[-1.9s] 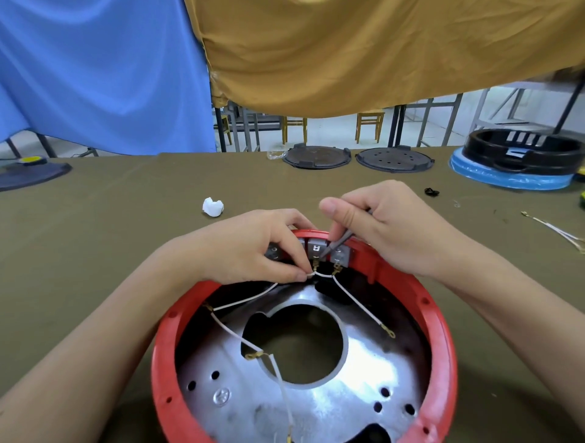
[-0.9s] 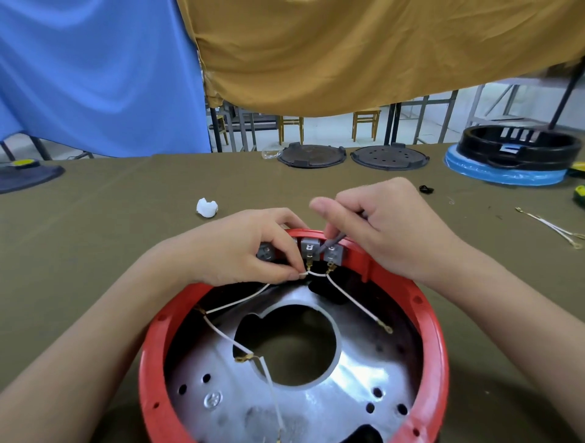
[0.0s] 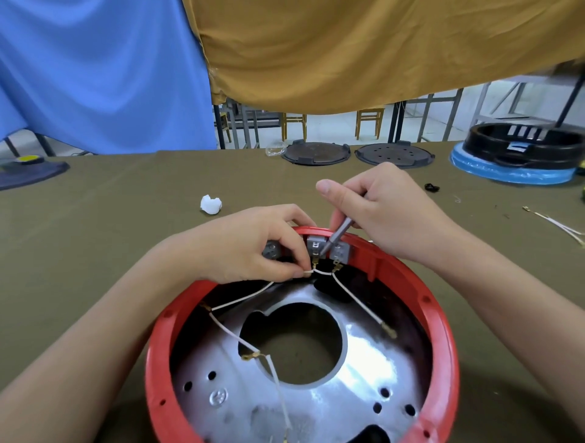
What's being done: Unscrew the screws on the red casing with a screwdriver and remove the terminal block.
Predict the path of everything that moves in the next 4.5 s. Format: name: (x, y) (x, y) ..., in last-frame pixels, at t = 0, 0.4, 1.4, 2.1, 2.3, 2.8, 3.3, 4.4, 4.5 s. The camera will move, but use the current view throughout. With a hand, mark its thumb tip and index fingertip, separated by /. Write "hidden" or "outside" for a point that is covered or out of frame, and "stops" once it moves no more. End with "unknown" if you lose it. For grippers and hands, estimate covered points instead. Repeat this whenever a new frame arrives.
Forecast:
red round casing with metal plate: (303, 349) (316, 360) (317, 342) (321, 343) (322, 342) (317, 342) (322, 343) (333, 305) (338, 298)
slim gray screwdriver: (340, 232) (371, 180) (337, 254) (342, 251) (342, 251) (341, 251) (353, 225) (408, 190) (387, 182)
white wire harness with brass terminals: (271, 285) (276, 292) (272, 282) (272, 284) (273, 284) (266, 281) (273, 284) (363, 258) (375, 256)
black terminal block socket: hidden hidden (309, 441) (309, 441) (309, 441) (309, 441) (309, 441) (231, 303) (234, 274)
left hand: (308, 276)/(314, 278) (317, 282)/(322, 285) (310, 271)/(314, 274) (308, 271)/(309, 274) (307, 271)/(310, 274) (303, 269)/(307, 274) (304, 264)/(315, 260) (250, 250)/(264, 241) (264, 231)/(270, 226)
right hand: (317, 178)/(334, 231) (337, 175)/(353, 185) (318, 267)/(322, 275) (318, 269)/(327, 273) (318, 270)/(325, 275) (318, 267)/(325, 275) (324, 237)/(326, 252) (387, 182)/(367, 196) (354, 176)/(332, 195)

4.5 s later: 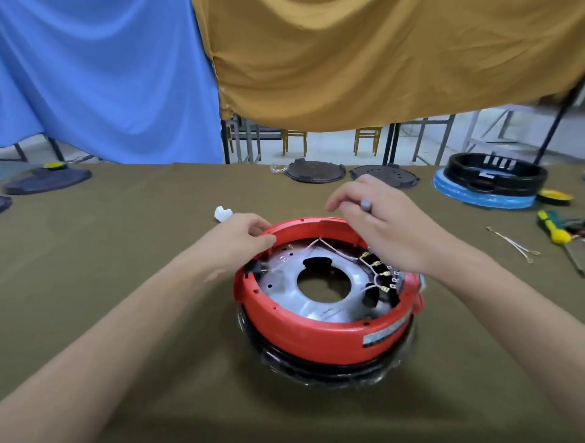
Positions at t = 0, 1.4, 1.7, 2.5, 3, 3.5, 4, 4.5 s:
red round casing with metal plate: (328, 290) (314, 305) (316, 300) (314, 304) stops
slim gray screwdriver: (366, 206) (365, 212) (366, 210) (355, 211) (356, 214) (352, 217) (355, 212) (357, 214)
white wire harness with brass terminals: (356, 258) (338, 333) stops
black terminal block socket: (253, 267) (330, 229) stops
left hand: (273, 237)/(277, 234) (301, 230)/(315, 224) (319, 227)/(314, 227) (331, 241)/(329, 248) (332, 244)/(324, 249) (337, 243)/(328, 248) (333, 249)/(320, 249) (334, 247)/(323, 250)
right hand: (342, 200)/(326, 213) (346, 218)/(347, 221) (346, 213)/(347, 222) (337, 217)/(339, 226) (338, 216)/(339, 225) (335, 222)/(335, 227) (339, 218)/(339, 225) (339, 218)/(340, 226)

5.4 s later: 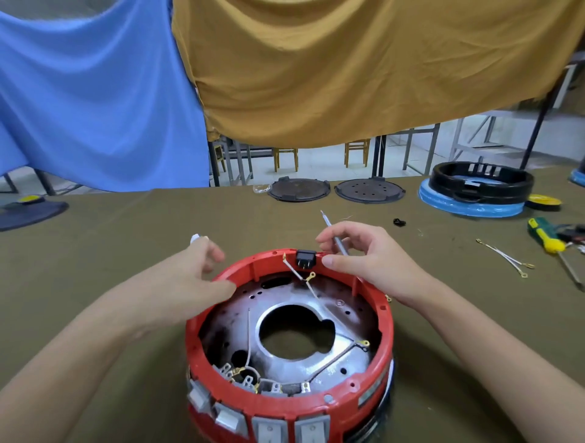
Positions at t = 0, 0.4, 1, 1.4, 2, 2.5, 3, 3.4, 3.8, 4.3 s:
red round casing with metal plate: (291, 343) (286, 336) (291, 328) (314, 330) (314, 323) (319, 324) (318, 323) (316, 324) (303, 331) (302, 328)
slim gray screwdriver: (336, 237) (351, 234) (357, 239) (355, 232) (305, 225) (294, 234) (304, 229) (316, 206) (349, 189) (404, 238)
white wire harness with brass terminals: (313, 377) (266, 375) (243, 351) (259, 300) (266, 284) (265, 284) (274, 285) (265, 260) (274, 197) (351, 188)
black terminal block socket: (305, 258) (341, 269) (365, 292) (371, 372) (324, 362) stops
left hand: (234, 286)/(232, 264) (241, 265)/(261, 251) (224, 292)/(226, 282) (283, 255)/(289, 236) (255, 260)/(267, 248) (256, 260)/(266, 248) (256, 259)/(267, 249) (255, 269)/(268, 254) (247, 270)/(260, 253) (247, 264)/(254, 246)
right hand: (323, 260)/(319, 243) (346, 255)/(332, 244) (350, 264)/(336, 244) (341, 253)/(333, 237) (292, 265)/(299, 258) (290, 268)/(306, 272) (298, 271)/(312, 277) (296, 240)/(305, 248) (321, 197)/(319, 211) (386, 209)/(378, 213)

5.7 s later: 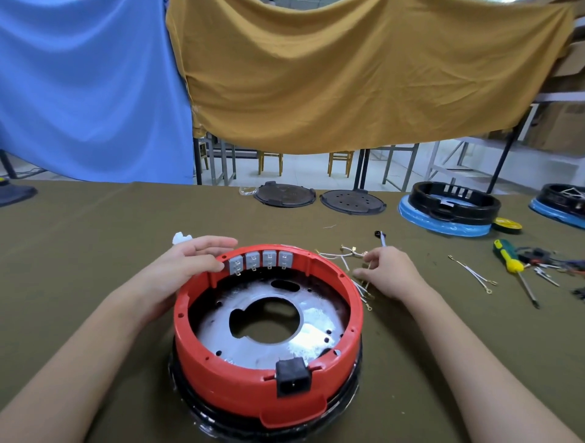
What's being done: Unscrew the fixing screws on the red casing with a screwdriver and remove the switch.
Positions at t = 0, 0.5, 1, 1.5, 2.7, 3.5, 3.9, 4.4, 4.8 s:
red round casing with metal plate: (268, 334) (270, 330) (257, 305) (266, 310) (257, 319) (249, 351) (267, 361) (264, 366) (263, 366)
slim gray screwdriver: (383, 242) (375, 243) (340, 242) (333, 238) (344, 250) (336, 240) (331, 234) (264, 244) (261, 248)
white wire harness with brass terminals: (349, 256) (335, 261) stops
black terminal block socket: (292, 375) (284, 372) (282, 340) (322, 320) (309, 263) (289, 271) (280, 274) (269, 274) (269, 273)
left hand: (221, 269)/(239, 248) (220, 265)/(231, 246) (187, 269)/(216, 235) (220, 257)/(227, 240) (209, 253)/(195, 260) (218, 271)/(230, 277) (240, 266)/(253, 260) (244, 271)/(250, 277) (245, 270)/(251, 276)
right hand: (354, 271)/(365, 261) (367, 240)/(352, 238) (344, 248)/(330, 255) (318, 248)/(315, 257) (335, 251)/(324, 243) (338, 280)/(348, 271) (301, 240)/(305, 255) (252, 283)/(270, 274) (253, 278)/(271, 273)

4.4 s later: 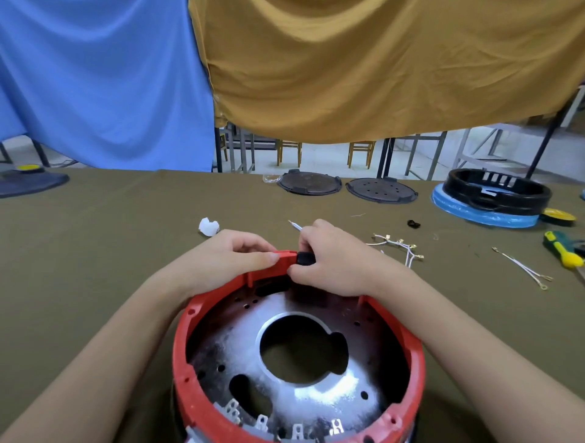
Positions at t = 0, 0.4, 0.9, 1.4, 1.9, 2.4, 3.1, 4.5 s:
red round casing with metal plate: (299, 354) (298, 355) (296, 354) (293, 352) (288, 365) (288, 366) (288, 375) (287, 374)
slim gray screwdriver: (298, 227) (295, 232) (324, 215) (331, 238) (328, 238) (324, 237) hidden hidden
black terminal block socket: (305, 258) (304, 258) (301, 260) (285, 255) (302, 266) stops
left hand: (277, 255)/(283, 262) (278, 254)/(284, 261) (268, 258)/(285, 252) (273, 265)/(288, 248) (305, 283)/(305, 266) (307, 283)/(308, 268) stops
right hand: (285, 268)/(304, 259) (286, 263)/(305, 258) (331, 221)/(320, 204) (319, 241)/(317, 246) (317, 228)/(316, 249) (313, 224)/(316, 246) (300, 263)/(295, 273) (298, 265)/(289, 281)

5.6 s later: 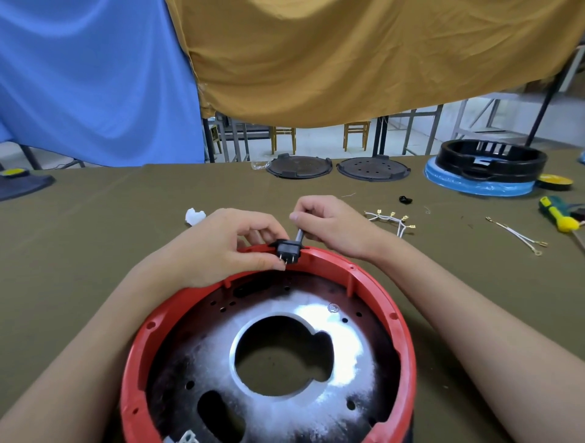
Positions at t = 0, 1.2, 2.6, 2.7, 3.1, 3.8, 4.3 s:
red round casing with metal plate: (270, 356) (275, 358) (272, 355) (273, 355) (273, 329) (270, 328) (267, 277)
slim gray screwdriver: (300, 235) hidden (333, 197) (353, 183) (393, 200) (412, 175) (350, 197)
black terminal block socket: (288, 250) (289, 247) (295, 209) (314, 193) (376, 207) (382, 231) hidden
left hand: (289, 265)/(291, 250) (287, 261)/(289, 247) (247, 265)/(271, 254) (248, 264)/(266, 255) (245, 243)/(247, 228) (238, 235)/(247, 224) (214, 216)/(212, 206)
right hand: (290, 214)/(300, 229) (287, 248)/(297, 264) (301, 201)/(319, 197) (322, 181)/(335, 185) (370, 219)/(390, 198) (389, 171)/(407, 174) (320, 205)/(346, 195)

